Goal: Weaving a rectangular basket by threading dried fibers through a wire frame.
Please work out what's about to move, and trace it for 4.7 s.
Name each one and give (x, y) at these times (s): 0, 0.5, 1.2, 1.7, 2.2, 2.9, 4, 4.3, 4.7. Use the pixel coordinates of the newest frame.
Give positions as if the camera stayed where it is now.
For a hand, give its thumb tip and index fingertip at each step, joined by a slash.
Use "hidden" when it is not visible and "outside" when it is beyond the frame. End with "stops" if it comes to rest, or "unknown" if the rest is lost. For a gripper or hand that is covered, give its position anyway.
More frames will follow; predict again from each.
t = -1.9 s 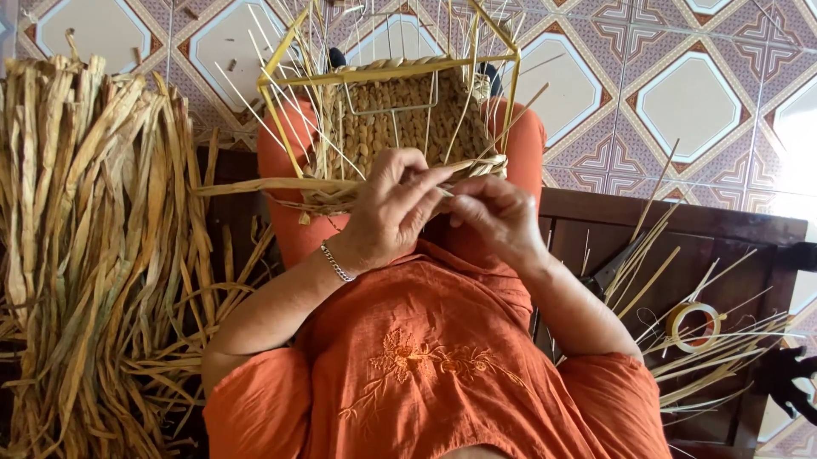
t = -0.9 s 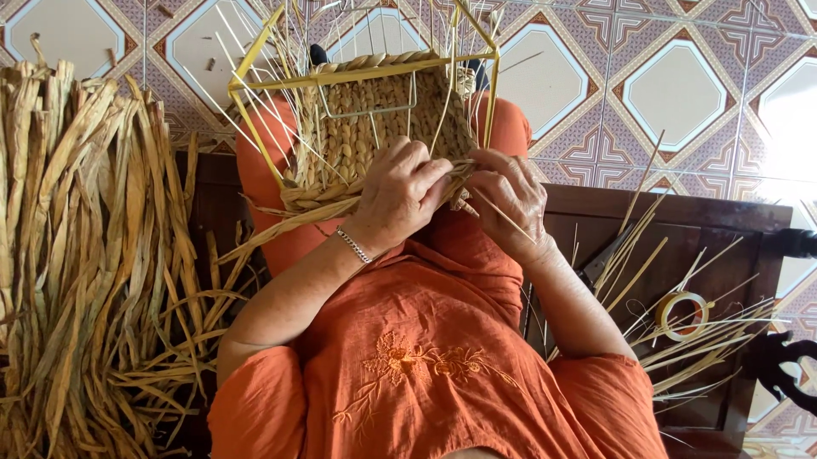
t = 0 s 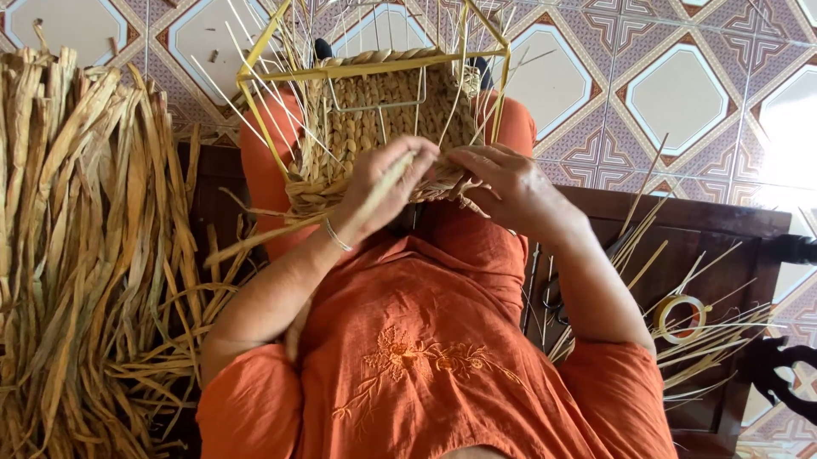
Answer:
long dried fiber strand: hidden hidden hidden hidden hidden (239, 221) (138, 178) (279, 202) (308, 199)
left hand: (430, 160)/(434, 156) (455, 151)/(454, 136) (370, 182)/(373, 153) (285, 159)/(290, 168) (188, 193)/(177, 200) (232, 245)/(221, 244) (154, 190)/(154, 175) (280, 196)/(278, 201) (391, 197)/(365, 167)
right hand: (460, 189)/(452, 152) (465, 165)/(463, 151) (442, 174)/(435, 158) (442, 149)/(446, 139) (444, 157)/(443, 148) (449, 155)/(447, 145) stops

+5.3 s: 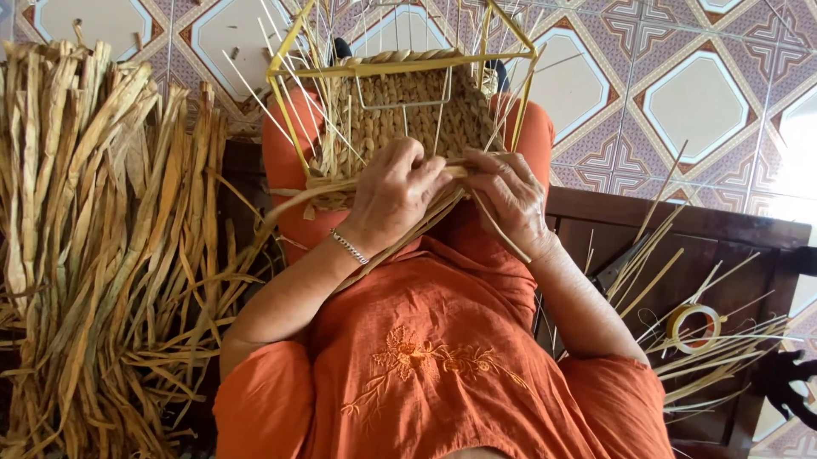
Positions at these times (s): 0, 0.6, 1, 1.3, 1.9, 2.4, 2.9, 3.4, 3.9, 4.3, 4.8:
long dried fiber strand: (306, 198) (312, 205) (310, 210) (272, 125) (289, 156) (335, 138) (306, 229) (291, 224) (295, 232) (273, 233) (302, 160)
left hand: (447, 173)/(438, 163) (451, 224)/(432, 183) (400, 190)/(398, 193) (416, 160)/(400, 147) (441, 157)/(435, 147) (443, 219)/(442, 218) (380, 163)/(391, 134) (371, 190)/(342, 181) (385, 200)/(382, 194) (359, 185)/(364, 179) (393, 159)/(395, 146)
right hand: (462, 183)/(469, 177) (458, 145)/(476, 115) (460, 161)/(441, 150) (443, 159)/(446, 157) (457, 167)/(455, 158) (435, 159)/(441, 155) (440, 151)/(442, 158) (434, 146)/(440, 148) (435, 161)/(421, 151) (413, 182)/(409, 163) (428, 138)/(436, 125)

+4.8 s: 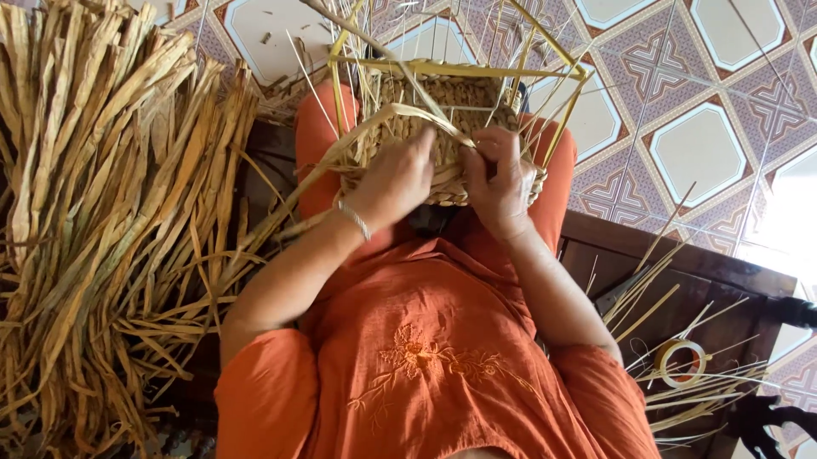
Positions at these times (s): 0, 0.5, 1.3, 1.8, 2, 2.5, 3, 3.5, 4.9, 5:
woven rectangular basket with yellow wire frame: (444, 117) (445, 121) (445, 120) (443, 123) (446, 121) (467, 110) (467, 107) (485, 93) (505, 132) (505, 134)
long dried fiber strand: (338, 147) (344, 160) (534, 190) (593, 224) (583, 219) (573, 217) (566, 213) (583, 206) outside (265, 10)
left hand: (426, 160)/(430, 149) (437, 148)/(449, 116) (413, 172)/(426, 151) (433, 160)/(422, 165) (422, 175)/(416, 173) (440, 122)/(420, 114) (428, 103)/(431, 115) (413, 59)/(418, 77) (265, 111)/(313, 143) (236, 153)/(334, 177)
right hand: (470, 146)/(481, 134) (440, 164)/(451, 167) (567, 142)/(513, 139) (549, 149)/(576, 146) (548, 164)/(542, 157) (576, 139)/(557, 149) (569, 143)/(551, 150) (600, 115)/(572, 139) (543, 178)/(553, 169) (519, 174)/(535, 163)

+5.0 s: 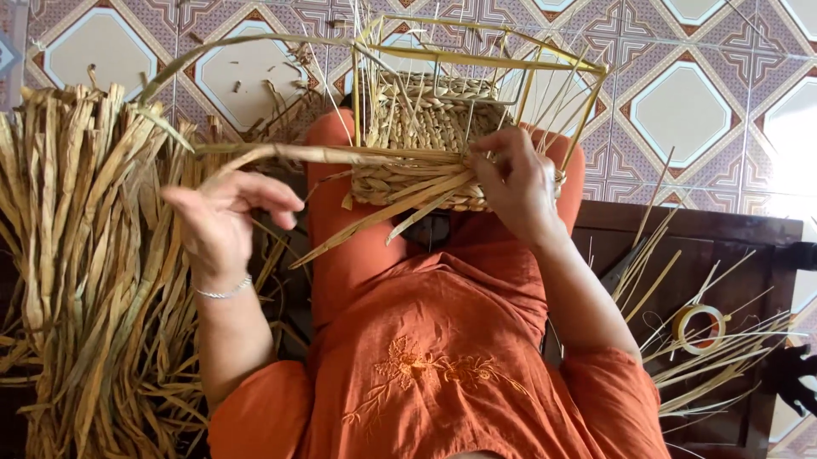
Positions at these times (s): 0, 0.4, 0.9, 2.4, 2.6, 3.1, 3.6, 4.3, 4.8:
woven rectangular basket with yellow wire frame: (453, 121) (461, 123) (460, 118) (468, 119) stops
long dried fiber strand: (192, 57) (217, 99) (199, 122) (281, 198) (278, 207) hidden hidden hidden hidden
left hand: (179, 196)/(288, 199) (422, 179)/(398, 160) (264, 188)/(251, 173) (422, 184)/(422, 165) (428, 156)/(428, 145) (432, 150)/(430, 154) (451, 221)/(452, 201) (394, 180)/(386, 174) (395, 208)/(391, 193)
right hand: (476, 157)/(488, 142) (471, 150)/(491, 141) (458, 151)/(477, 141) (464, 169)/(473, 167) (457, 171)/(461, 167) (471, 167)/(479, 164) (449, 162)/(450, 157) (447, 146)/(452, 156) (434, 156)/(427, 143)

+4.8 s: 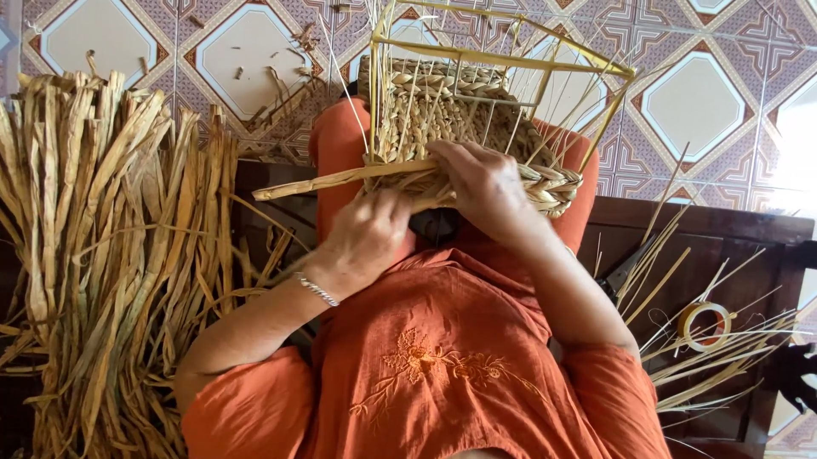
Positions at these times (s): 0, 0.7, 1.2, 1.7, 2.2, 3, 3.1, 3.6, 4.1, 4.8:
left hand: (398, 210)/(394, 195) (436, 142)/(439, 139) (417, 188)/(406, 142) (370, 180)/(365, 190) (424, 194)/(397, 180) (389, 146)/(405, 137) (423, 134)/(414, 144) (383, 173)/(392, 175) (391, 171)/(364, 126) (389, 197)/(363, 180)
right hand: (439, 159)/(432, 146) (452, 168)/(454, 163) (425, 168)/(426, 158) (422, 150)/(430, 157) (418, 152)/(409, 143) (427, 172)/(428, 163) (424, 193)/(414, 161) (415, 165)/(420, 148) (401, 175)/(402, 157) (398, 156)/(401, 134)

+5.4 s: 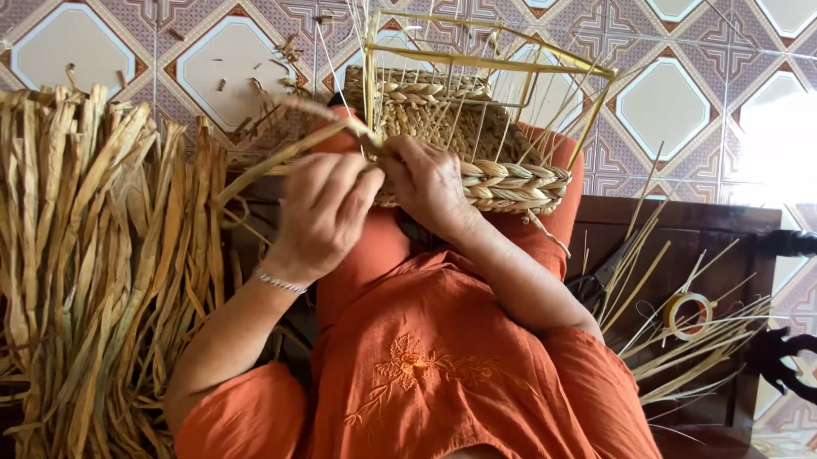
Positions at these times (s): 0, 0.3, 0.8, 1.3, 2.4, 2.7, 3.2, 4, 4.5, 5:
woven rectangular basket with yellow wire frame: (466, 125) (472, 127) (470, 131) (465, 124) (466, 132) (473, 130) (442, 89) (419, 134) (423, 132) (430, 135)
left hand: (363, 169)/(367, 160) (358, 145)/(367, 120) (360, 150)/(367, 116) (275, 126)/(289, 135) (345, 171)/(342, 166) (341, 143)/(324, 132) (281, 103)/(247, 82) (312, 160)/(290, 150) (405, 165)/(407, 151) (514, 185)/(511, 181)
right hand: (385, 156)/(390, 149) (394, 142)/(399, 131) (393, 162)/(388, 157) (383, 164)/(388, 147) (377, 158)/(370, 133) (369, 157)/(374, 144) (549, 101)/(548, 72) (547, 173)/(567, 141) (534, 171)/(537, 165) (542, 173)/(543, 171)

